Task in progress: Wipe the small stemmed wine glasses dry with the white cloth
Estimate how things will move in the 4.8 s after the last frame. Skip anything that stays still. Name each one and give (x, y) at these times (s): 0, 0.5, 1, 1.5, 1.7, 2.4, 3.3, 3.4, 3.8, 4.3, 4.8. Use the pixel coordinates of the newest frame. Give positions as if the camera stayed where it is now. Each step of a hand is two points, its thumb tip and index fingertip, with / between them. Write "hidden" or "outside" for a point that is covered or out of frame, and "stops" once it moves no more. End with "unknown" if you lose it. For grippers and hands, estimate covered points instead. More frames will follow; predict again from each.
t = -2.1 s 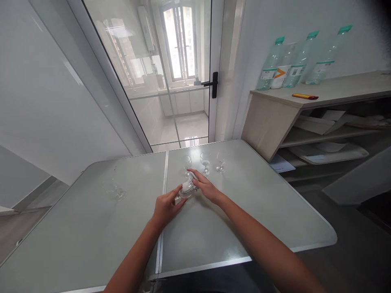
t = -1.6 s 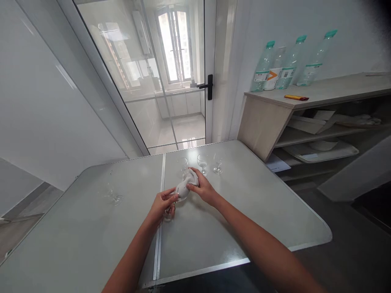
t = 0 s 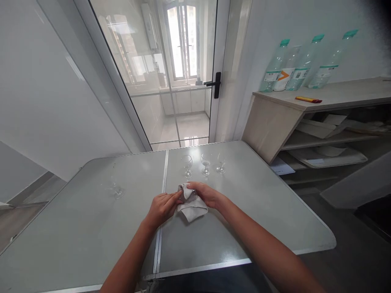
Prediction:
white cloth: (192, 204) (185, 194) (185, 191) (186, 194) (192, 203) (183, 179) (191, 188) (188, 190) (181, 191) (183, 199) (181, 195)
small stemmed wine glass: (183, 195) (182, 195) (181, 194) (182, 195) (183, 196) (178, 187) (183, 187) (182, 188) (174, 189) (173, 186) (171, 188)
left hand: (177, 200)/(182, 194) (176, 200)/(180, 197) (177, 199)/(177, 198) (177, 199)/(177, 203) (177, 200)/(178, 205) (177, 188)/(172, 195) (182, 193)/(179, 193) (183, 193)/(180, 192) (180, 191)/(174, 191) (179, 190)/(171, 186) (172, 188)/(169, 179)
right hand: (186, 187)/(183, 190) (186, 201)/(181, 190) (188, 203)/(181, 195) (186, 203)/(181, 190) (183, 194)/(184, 191) (189, 182)/(184, 172) (192, 177)/(185, 175) (190, 178)/(183, 176) (180, 191)/(176, 183) (178, 201)/(179, 194) (178, 196)/(179, 193)

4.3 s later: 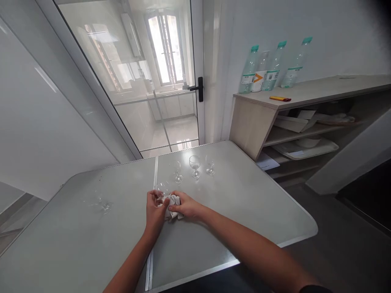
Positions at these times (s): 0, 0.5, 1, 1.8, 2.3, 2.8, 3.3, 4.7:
white cloth: (173, 206) (171, 202) (171, 202) (171, 200) (165, 207) (178, 202) (175, 220) (173, 213)
small stemmed wine glass: (162, 194) (160, 196) (159, 196) (153, 192) (153, 196) (153, 197) (163, 198) (207, 180)
small stemmed wine glass: (101, 203) (101, 203) (101, 203) (101, 203) (101, 203) (101, 203) (101, 203) (102, 216)
left hand: (168, 197)/(161, 194) (161, 196)/(158, 187) (160, 198)/(156, 186) (148, 192)/(152, 186) (152, 193)/(154, 186) (157, 194)/(148, 184) (172, 200)/(162, 186) (108, 204)/(104, 201)
right hand: (167, 209)/(169, 202) (169, 203)/(169, 200) (168, 204)/(169, 202) (173, 203)/(170, 202) (168, 213)/(165, 220) (173, 206)/(177, 209) (180, 221)/(168, 212) (181, 215)/(167, 200)

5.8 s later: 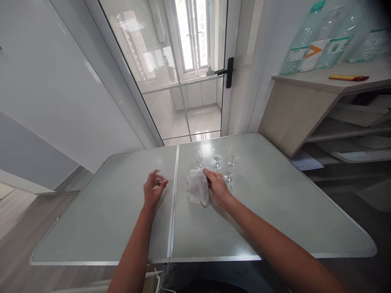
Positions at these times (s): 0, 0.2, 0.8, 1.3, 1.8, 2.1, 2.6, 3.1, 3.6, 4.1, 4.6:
white cloth: (198, 187) (199, 170) (191, 188) (195, 185) (197, 191) (195, 186) (196, 189) (196, 190) (195, 186) (193, 183) (204, 173)
small stemmed wine glass: (157, 182) (185, 185) (187, 190) (191, 188) (194, 194) (193, 188) (193, 192) (194, 191) (192, 190) (191, 184) (192, 181)
left hand: (166, 180)/(160, 172) (185, 192)/(181, 179) (192, 198)/(190, 184) (193, 195)/(191, 190) (189, 190)/(191, 206) (195, 196)/(192, 184) (192, 193)/(193, 203) (193, 198)/(191, 183) (189, 191)/(193, 198) (190, 193)/(192, 180) (187, 189)/(191, 180)
right hand: (205, 170)/(205, 180) (200, 175)/(207, 186) (194, 188)/(190, 171) (202, 171)/(193, 169) (202, 179)/(190, 177) (200, 173)/(192, 171) (198, 181)/(193, 179) (197, 176)/(191, 176) (199, 180)/(193, 176) (199, 176)/(195, 171) (205, 176)/(210, 163)

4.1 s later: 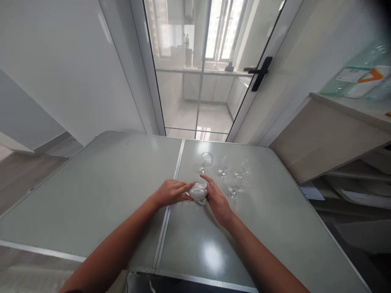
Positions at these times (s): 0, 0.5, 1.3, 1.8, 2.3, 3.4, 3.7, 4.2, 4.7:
white cloth: (199, 192) (215, 184) (213, 181) (203, 194) (206, 191) (199, 193) (197, 202) (202, 199) (202, 199)
small stemmed wine glass: (196, 192) (199, 189) (197, 185) (203, 201) (199, 189) (189, 184) (190, 187) (192, 200) (185, 182)
left hand: (192, 201)/(196, 186) (190, 197)/(195, 185) (193, 188)/(182, 187) (194, 204)/(189, 206) (198, 191)/(194, 197) (189, 188)/(190, 175) (184, 191)/(191, 175) (191, 210)/(192, 189) (189, 190)/(182, 171)
right hand: (209, 187)/(203, 178) (216, 189)/(225, 175) (211, 196)/(201, 187) (203, 191)/(198, 196) (201, 190)/(198, 180) (196, 197)/(197, 199) (196, 196)/(193, 204) (197, 190)/(197, 197) (203, 202)/(197, 193)

